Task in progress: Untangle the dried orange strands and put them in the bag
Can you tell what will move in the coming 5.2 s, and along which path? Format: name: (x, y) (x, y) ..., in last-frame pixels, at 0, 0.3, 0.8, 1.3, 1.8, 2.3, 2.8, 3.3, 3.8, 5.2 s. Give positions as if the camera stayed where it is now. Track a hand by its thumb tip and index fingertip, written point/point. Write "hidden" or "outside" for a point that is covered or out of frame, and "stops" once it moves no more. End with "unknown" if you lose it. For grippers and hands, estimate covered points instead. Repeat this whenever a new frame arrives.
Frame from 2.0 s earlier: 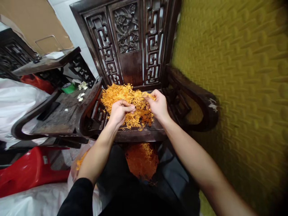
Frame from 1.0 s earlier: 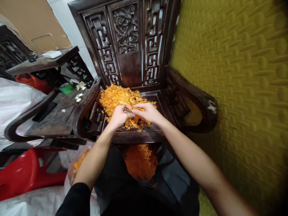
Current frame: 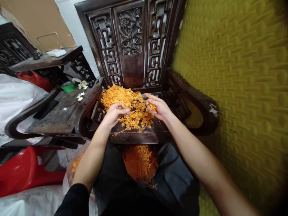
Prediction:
branched orange sprig: (132, 112) (134, 111) (133, 109) (133, 109) (137, 112) (140, 114) (140, 116) (139, 108) (138, 108) (133, 102)
handful of small orange tufts: (153, 107) (150, 111) (151, 109) (153, 108) (155, 106) hidden hidden hidden (155, 108) (159, 101)
left hand: (130, 111)/(124, 109) (132, 107)/(125, 106) (138, 107)/(125, 105) (134, 104)/(124, 104) (136, 111)/(131, 107) (143, 124)/(143, 123) (141, 128)/(142, 131) (143, 113)/(135, 107) (131, 105)/(128, 101) (125, 100)/(123, 101)
right hand: (148, 101)/(145, 94) (144, 103)/(139, 99) (137, 108)/(132, 101) (137, 109)/(132, 105) (148, 99)/(144, 101) (146, 99)/(143, 108) (138, 104)/(140, 104) (144, 100)/(141, 101) (152, 96)/(150, 97) (150, 100)/(149, 99)

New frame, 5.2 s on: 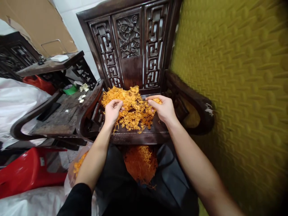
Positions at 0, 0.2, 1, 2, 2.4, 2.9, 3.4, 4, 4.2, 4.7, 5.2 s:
branched orange sprig: (132, 103) (133, 102) hidden (122, 103) (134, 105) (138, 106) (130, 107) (136, 110) (132, 113) (140, 115) (136, 116)
handful of small orange tufts: (157, 101) (160, 101) (171, 98) (155, 105) (146, 109) (150, 98) (156, 102) (154, 98) (165, 94) (150, 103) (166, 100)

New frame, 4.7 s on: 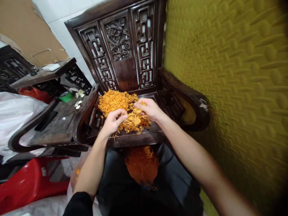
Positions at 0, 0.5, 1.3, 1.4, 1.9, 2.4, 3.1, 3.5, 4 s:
branched orange sprig: (135, 117) (131, 118) (127, 110) (128, 110) (131, 107) (125, 110) (119, 112) (122, 116) (126, 119)
handful of small orange tufts: (144, 104) (159, 100) (155, 100) (151, 103) (152, 98) (143, 114) hidden hidden hidden
left hand: (130, 116)/(126, 118) (126, 115)/(124, 117) (123, 109)/(119, 109) (123, 108)/(119, 108) (122, 107)/(117, 110) (116, 106)/(112, 109) (108, 107)/(104, 112) (109, 103)/(108, 111) (118, 107)/(117, 113)
right hand: (135, 102)/(138, 107) (150, 96)/(147, 94) (146, 97)/(144, 95) (141, 98)/(140, 100) (146, 93)/(148, 97) (136, 103)/(134, 105) (144, 97)/(143, 104) (135, 104)/(131, 99) (127, 111)/(125, 112)

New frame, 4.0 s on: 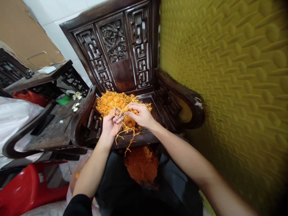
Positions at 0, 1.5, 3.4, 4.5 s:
handful of small orange tufts: hidden (135, 122) (80, 179) hidden
left hand: (116, 109)/(115, 114) (147, 124)/(139, 107) unknown
right hand: (125, 112)/(123, 112) (134, 108)/(131, 109) (130, 110)/(124, 113) (131, 116)/(133, 98)

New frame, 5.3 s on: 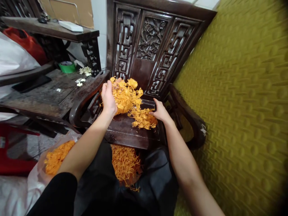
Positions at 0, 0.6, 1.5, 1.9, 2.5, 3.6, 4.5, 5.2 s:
branched orange sprig: hidden hidden (130, 111) (128, 106) (126, 97) (147, 120) (135, 120) (139, 114)
left hand: (110, 80)/(114, 87) (98, 79)/(107, 78) (122, 93)/(120, 100) (119, 88)/(121, 91) (125, 92)/(125, 87) (145, 114)/(146, 111) (134, 110)/(131, 109) (134, 110)/(136, 110)
right hand: (149, 113)/(153, 99) (140, 116)/(140, 115) (165, 105)/(143, 112) (155, 106)/(139, 117) (148, 121)/(139, 118) (153, 100)/(155, 111) (169, 98)/(163, 105) (143, 106)/(141, 111)

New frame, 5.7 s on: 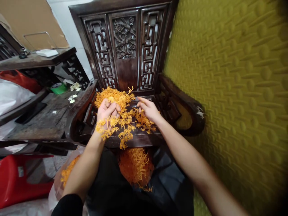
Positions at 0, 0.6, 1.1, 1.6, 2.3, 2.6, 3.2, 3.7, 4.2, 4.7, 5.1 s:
branched orange sprig: (119, 122) (112, 124) (130, 121) (136, 119) (126, 111) (128, 113) (131, 117) (123, 118) (131, 115) (125, 115) (119, 116)
left hand: (118, 103)/(108, 106) (108, 102)/(100, 108) (130, 113)/(125, 114) (140, 108)/(131, 112) (119, 101)/(114, 100) (125, 106)/(120, 102) (132, 111)/(132, 112) (124, 108)/(120, 111) (130, 106)/(123, 109) (123, 110)/(121, 114) (116, 108)/(114, 111)
right hand: (139, 102)/(137, 99) (136, 102)/(139, 104) (134, 106)/(133, 100) (150, 96)/(145, 100) (145, 96)/(143, 95) unknown

